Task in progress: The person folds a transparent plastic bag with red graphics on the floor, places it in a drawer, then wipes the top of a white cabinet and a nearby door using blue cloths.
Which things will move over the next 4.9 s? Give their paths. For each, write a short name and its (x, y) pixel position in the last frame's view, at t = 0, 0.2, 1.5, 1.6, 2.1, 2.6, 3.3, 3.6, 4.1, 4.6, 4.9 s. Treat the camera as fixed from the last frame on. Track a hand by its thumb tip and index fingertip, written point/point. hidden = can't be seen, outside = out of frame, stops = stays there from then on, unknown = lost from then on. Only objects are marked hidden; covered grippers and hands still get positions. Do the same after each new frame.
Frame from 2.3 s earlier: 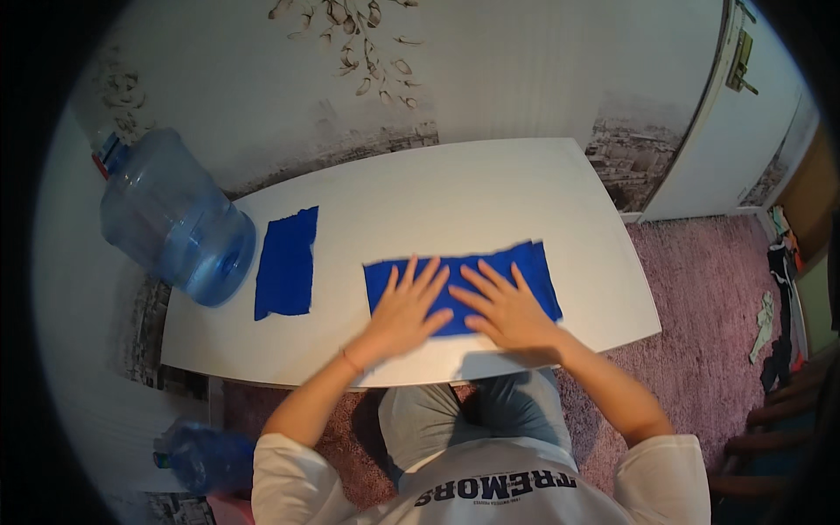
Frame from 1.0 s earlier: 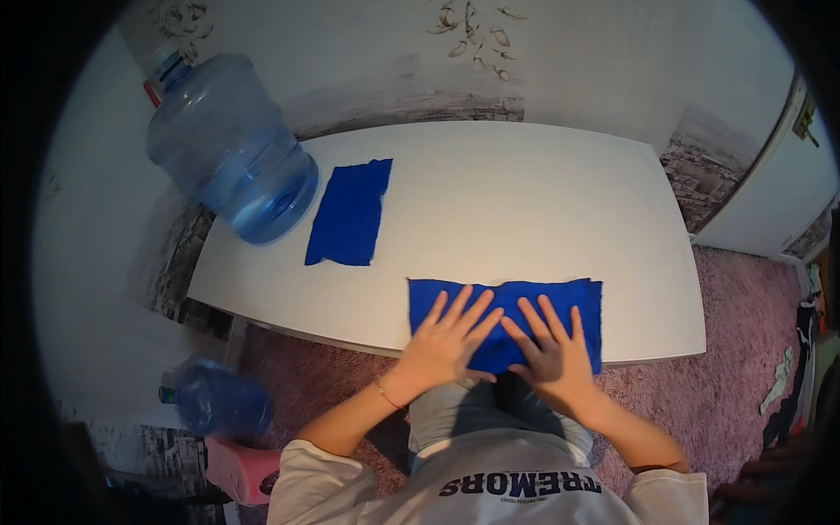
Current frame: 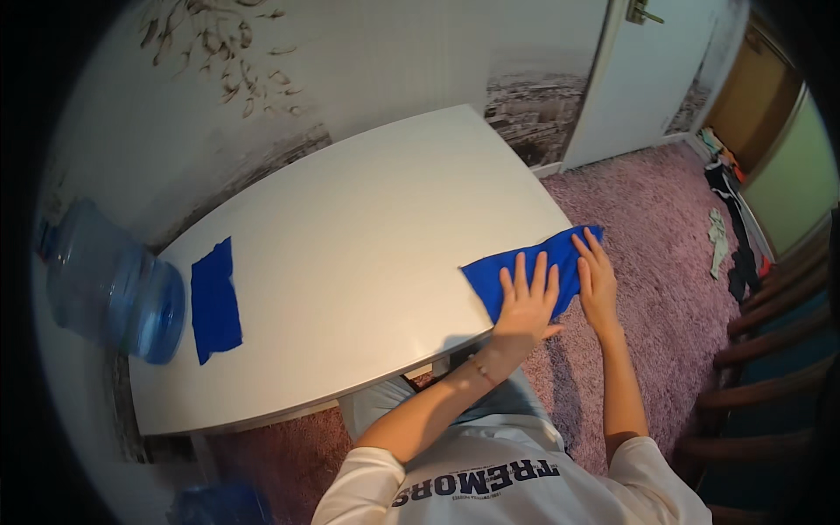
blue cleaning cloth: (538, 273) (534, 277) (435, 358) (442, 357) (451, 322) (430, 235) (453, 284) (462, 296) (456, 290) (453, 288) (449, 263)
left hand: (555, 330)/(547, 270) (543, 339)/(545, 283) (427, 379)/(424, 357) (438, 378)/(437, 351) (428, 312)/(420, 271) (420, 251)/(414, 214) (451, 297)/(444, 258) (448, 299)/(449, 270) (439, 287)/(441, 271) (432, 294)/(429, 266) (442, 277)/(430, 235)
right hand: (578, 263)/(574, 241) (569, 275)/(569, 252) (457, 364)/(464, 349) (467, 357)/(477, 341) (474, 311)/(467, 285) (442, 242)/(432, 210) (505, 325)/(477, 281) (517, 344)/(488, 303) (507, 336)/(477, 294) (492, 330)/(466, 285) (476, 294)/(462, 256)

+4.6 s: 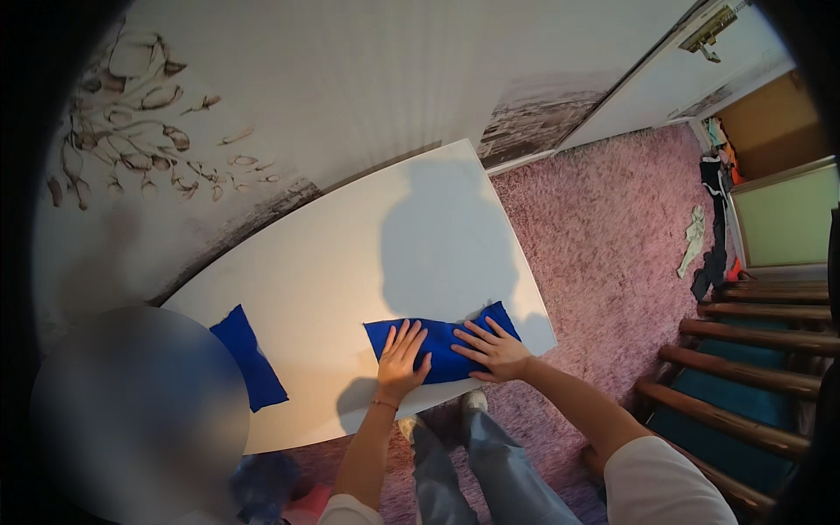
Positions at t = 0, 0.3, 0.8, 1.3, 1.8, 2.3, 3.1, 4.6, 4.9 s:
blue cleaning cloth: (444, 346) (440, 325) (435, 207) (459, 338) (463, 202) (504, 332) (502, 307) hidden hidden
left hand: (428, 352)/(425, 331) (434, 336)/(424, 299) (425, 215)/(417, 181) (451, 348)/(452, 317) (478, 210)/(481, 180) (504, 345)/(504, 316) (499, 322)/(498, 287) unknown
right hand: (471, 374)/(454, 345) (461, 351)/(451, 318) (446, 223)/(444, 193) (466, 356)/(471, 324) (480, 225)/(490, 207) (522, 344)/(529, 319) (514, 315)/(510, 297) unknown

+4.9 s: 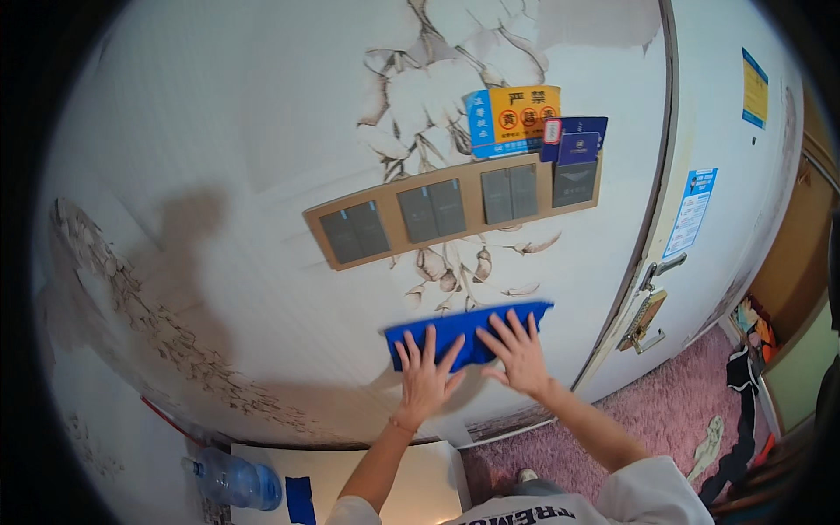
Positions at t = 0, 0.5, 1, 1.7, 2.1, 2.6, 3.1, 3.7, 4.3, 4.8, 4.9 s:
blue cleaning cloth: (467, 333) (516, 348) (556, 273) (597, 200) (520, 212) (359, 212) (373, 203) (343, 328) (439, 342) stops
left hand: (465, 366)/(463, 334) (508, 365)/(512, 345) (551, 299)/(548, 277) (582, 233)/(594, 200) (509, 255)/(508, 219) (333, 238)/(310, 204) (354, 235)/(342, 189) (354, 338)/(315, 335) (435, 347)/(423, 331) stops
right hand: (483, 366)/(482, 327) (531, 363)/(530, 338) (563, 279)/(568, 260) (622, 194)/(627, 172) (530, 242)/(532, 207) (372, 251)/(355, 203) (396, 230)/(382, 187) (379, 353)/(347, 341) (607, 120)/(601, 114) (614, 120)/(606, 108) (627, 137)/(620, 128)

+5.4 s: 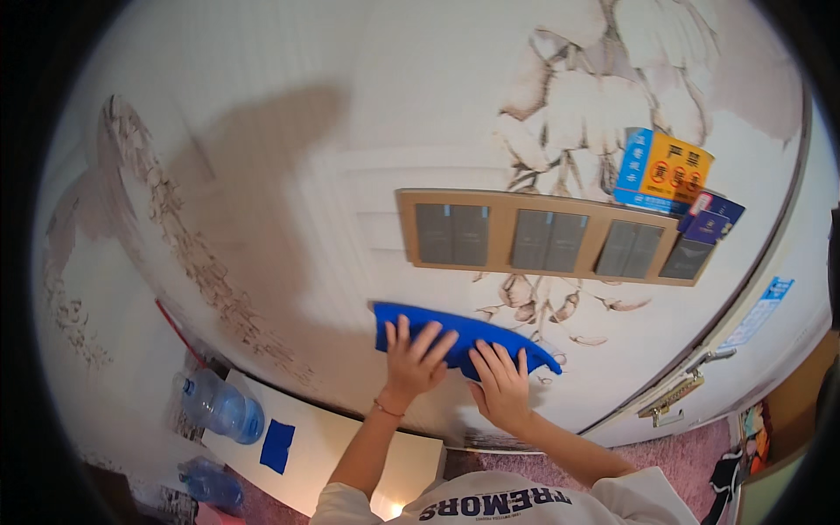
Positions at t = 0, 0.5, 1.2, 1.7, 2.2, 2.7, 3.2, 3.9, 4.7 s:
blue cleaning cloth: (463, 341) (394, 359) (322, 339) (309, 246) (347, 367) (424, 313) (483, 354) (558, 358) (693, 310)
left hand: (442, 355)/(447, 332) (390, 365)/(371, 348) (311, 339)/(288, 323) (310, 262)/(291, 230) (338, 368)/(312, 355) (419, 332)/(405, 306) (473, 363)/(465, 342) (549, 374)/(553, 352) (673, 339)/(686, 305)
right hand: (467, 382)/(465, 351) (424, 383)/(394, 369) (351, 364)/(323, 342) (335, 298)/(311, 270) (368, 383)/(343, 371) (444, 340)/(437, 317) (500, 379)/(497, 358) (565, 384)/(579, 358) (715, 331)/(719, 310)

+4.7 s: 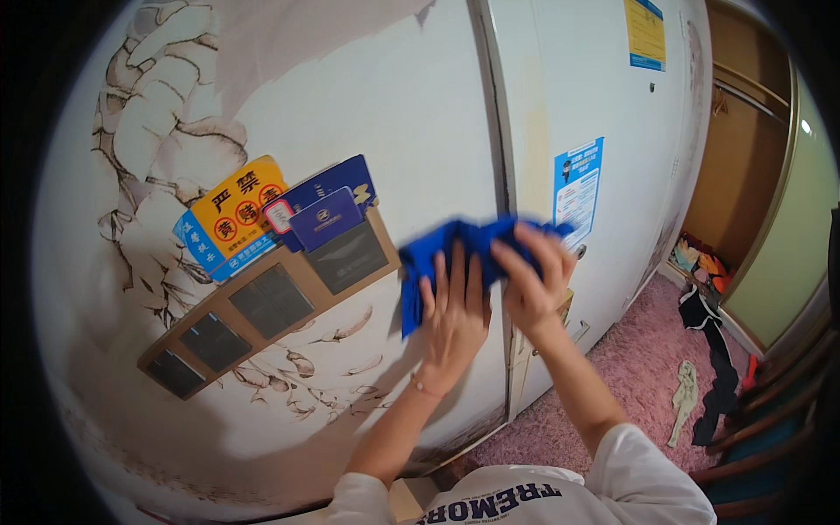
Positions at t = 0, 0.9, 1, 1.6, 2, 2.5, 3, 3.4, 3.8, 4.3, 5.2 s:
blue cleaning cloth: (475, 259) (494, 189) (496, 206) (467, 326) (483, 368) (429, 355) (430, 387) (428, 412) (355, 393) (383, 432) (295, 432)
left hand: (484, 294)/(469, 256) (503, 234)/(499, 186) (502, 248)/(499, 206) (468, 351)/(468, 323) (477, 390)/(488, 365) (424, 383)/(414, 360) (424, 409)/(414, 390) (423, 435)/(418, 419) (365, 408)/(340, 398) (392, 447)/(368, 435) (307, 436)/(270, 440)
right hand: (514, 263)/(495, 245) (509, 195)/(517, 147) (508, 212)/(519, 168) (497, 339)/(498, 314) (504, 380)/(504, 356) (443, 358)/(440, 337) (439, 397)/(441, 371) (441, 424)/(429, 406) (381, 404)/(364, 384) (410, 441)/(391, 428) (335, 439)/(305, 432)

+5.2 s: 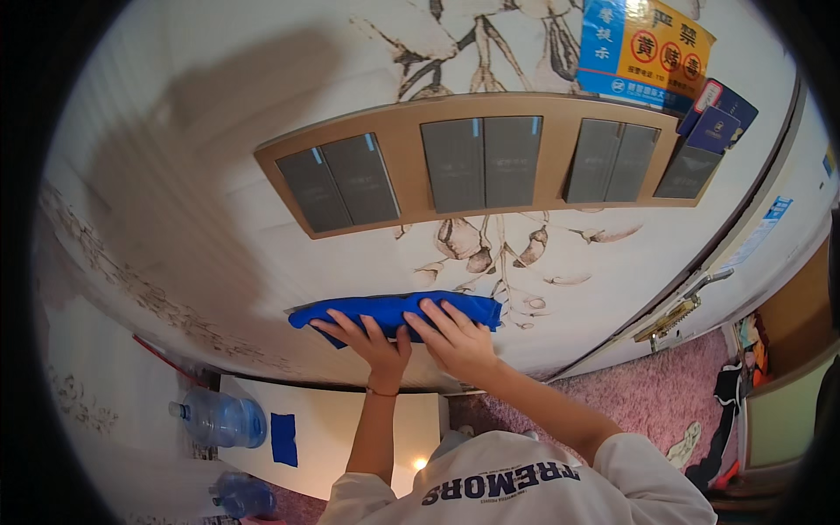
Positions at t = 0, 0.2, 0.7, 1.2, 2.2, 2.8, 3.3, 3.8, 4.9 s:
blue cleaning cloth: (396, 316) (412, 347) (525, 301) (580, 312) (757, 185) (758, 200) (759, 202) (752, 210) (802, 149)
left hand: (405, 324)/(368, 318) (421, 352)/(390, 341) (522, 328)/(523, 301) (576, 330)/(587, 311) (758, 224)/(771, 191) (752, 238)/(769, 205) (741, 247)/(750, 210) (730, 266)/(740, 227) (795, 159)/(799, 127)
right hand: (435, 339)/(410, 321) (448, 361)/(421, 348) (545, 318)/(560, 294) (609, 323)/(613, 308) (759, 207)/(779, 188) (758, 219)/(780, 193) (764, 223)/(777, 195) (771, 226)/(774, 201) (803, 161)/(811, 149)

